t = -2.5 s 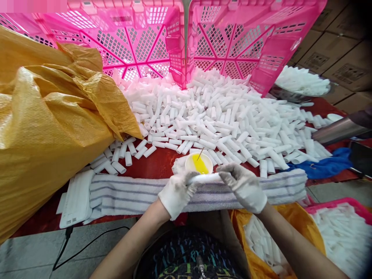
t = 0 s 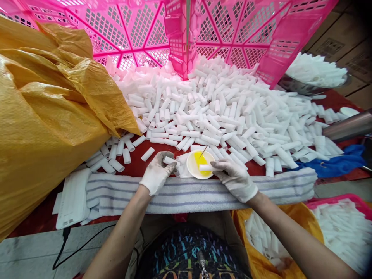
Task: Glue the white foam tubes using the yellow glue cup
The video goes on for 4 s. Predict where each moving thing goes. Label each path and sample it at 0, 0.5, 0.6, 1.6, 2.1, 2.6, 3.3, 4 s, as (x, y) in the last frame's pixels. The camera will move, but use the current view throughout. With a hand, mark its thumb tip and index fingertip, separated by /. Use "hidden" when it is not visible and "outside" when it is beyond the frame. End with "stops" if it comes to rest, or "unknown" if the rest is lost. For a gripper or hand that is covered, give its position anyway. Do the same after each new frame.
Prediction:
white foam tube: (171, 161) (178, 166) (184, 169) (206, 183) (241, 205) hidden hidden hidden
white foam tube: (208, 167) (211, 174) (218, 172) (225, 180) (251, 203) hidden hidden hidden
white foam tube: (148, 154) (148, 154) (148, 154) (148, 154) (148, 154) (152, 155) (173, 157) (169, 160)
left hand: (177, 162)/(172, 156) (185, 169)/(182, 162) (191, 170)/(188, 163) (211, 185)/(209, 176) (235, 192)/(235, 203) (155, 156)/(151, 151) (171, 163)/(173, 153) (172, 164)/(171, 155)
right hand: (215, 171)/(212, 163) (215, 174)/(220, 176) (221, 172)/(223, 168) (233, 170)/(230, 175) (259, 192)/(251, 189) (237, 165)/(240, 163) unknown

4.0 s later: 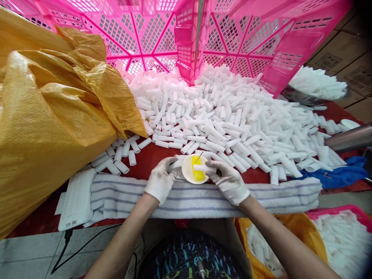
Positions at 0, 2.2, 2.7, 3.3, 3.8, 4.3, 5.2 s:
white foam tube: hidden (163, 146) (165, 156) (173, 165) (174, 168) (194, 176) hidden
white foam tube: hidden (227, 156) (227, 164) (204, 168) (203, 173) (222, 176) hidden
left hand: (178, 168)/(177, 159) (163, 149)/(167, 143) (168, 157)/(164, 150) (176, 167)/(176, 159) (181, 170)/(177, 163) (201, 179)/(197, 170) (235, 176)/(237, 174)
right hand: (207, 171)/(207, 164) (223, 154)/(220, 154) (230, 161)/(226, 153) (208, 170)/(207, 164) (208, 176)/(206, 171) (232, 173)/(227, 170) unknown

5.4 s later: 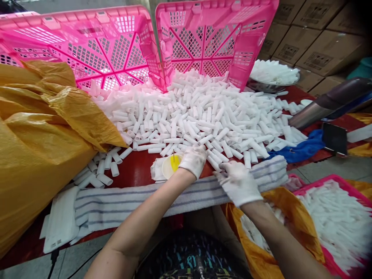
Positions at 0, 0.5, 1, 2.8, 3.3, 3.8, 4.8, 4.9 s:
white foam tube: (201, 151) (175, 166) (157, 164) (203, 200) (264, 212) hidden hidden hidden
white foam tube: (223, 167) (196, 168) (181, 166) (212, 202) (278, 215) hidden hidden hidden
white foam tube: hidden hidden hidden hidden hidden (148, 152) (155, 164) (156, 166)
left hand: (203, 155)/(204, 156) (177, 170)/(176, 161) (157, 167)/(157, 162) (202, 182)/(204, 200) (168, 161)/(170, 156) (153, 155)/(150, 147) (159, 166)/(158, 160) (160, 167)/(159, 161)
right hand: (220, 171)/(223, 168) (202, 168)/(200, 160) (185, 168)/(185, 162) (213, 195)/(219, 201) (255, 182)/(260, 184) unknown

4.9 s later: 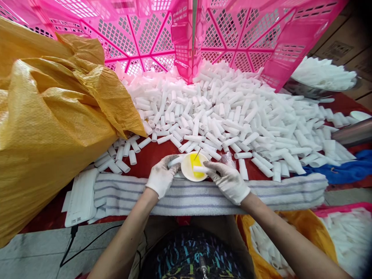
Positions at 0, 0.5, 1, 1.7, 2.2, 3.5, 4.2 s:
white foam tube: (176, 161) (190, 176) (214, 197) (234, 204) hidden hidden hidden
white foam tube: (202, 170) (215, 173) (234, 197) (246, 205) hidden hidden hidden
white foam tube: hidden hidden hidden hidden (135, 146) (170, 155) (194, 176)
white foam tube: (243, 169) (243, 169) (243, 169) (243, 169) (243, 167) (203, 169) (220, 170)
left hand: (181, 163)/(179, 156) (196, 177)/(193, 169) (214, 176)/(213, 199) (235, 192)/(236, 203) (148, 149)/(141, 142) (173, 156)/(171, 152) (203, 179)/(195, 168)
right hand: (208, 171)/(204, 163) (224, 168)/(220, 167) (240, 182)/(239, 190) (254, 188)/(247, 196) (236, 172)/(244, 175) (207, 171)/(204, 164) (230, 165)/(225, 164)

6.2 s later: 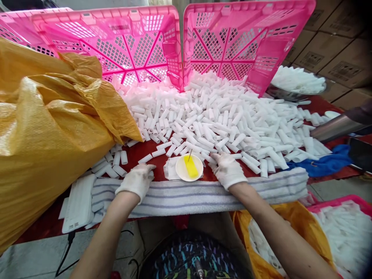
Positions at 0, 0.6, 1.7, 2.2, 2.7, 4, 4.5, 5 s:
white foam tube: (146, 174) (168, 163) (176, 167) (183, 171) (200, 179) (219, 194) hidden hidden
white foam tube: (210, 160) (195, 166) (208, 170) (213, 172) (220, 176) (227, 195) hidden hidden
white foam tube: (235, 156) (235, 156) (235, 156) (235, 156) (235, 156) (235, 156) (234, 155) (209, 159)
white foam tube: hidden hidden hidden (252, 165) (252, 165) (252, 165) (251, 164) (216, 176)
left hand: (152, 174)/(154, 167) (170, 167)/(169, 159) (180, 168)/(178, 161) (188, 172)/(186, 164) (203, 182)/(201, 174) (218, 180)/(219, 196) (239, 156)/(238, 154) unknown
right hand: (210, 162)/(210, 156) (198, 165)/(195, 163) (215, 166)/(211, 165) (222, 165)/(218, 164) (230, 173)/(229, 168) (230, 184)/(227, 192) (254, 169)/(256, 166) (227, 170)/(219, 164)

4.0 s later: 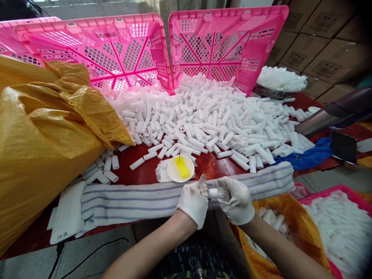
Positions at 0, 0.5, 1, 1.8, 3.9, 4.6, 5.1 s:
white foam tube: (224, 154) (224, 154) (200, 159) (160, 167) hidden hidden hidden
white foam tube: (240, 162) (241, 162) (207, 175) hidden hidden hidden hidden
white foam tube: (137, 164) (137, 164) (137, 164) (137, 164) (146, 163) (165, 164) (164, 165)
white foam tube: hidden hidden hidden hidden (222, 158) (187, 165) (186, 172)
left hand: (207, 179)/(209, 195) (228, 154)/(228, 152) unknown
right hand: (218, 182)/(216, 190) (243, 166)/(245, 163) (216, 168)/(209, 163) unknown

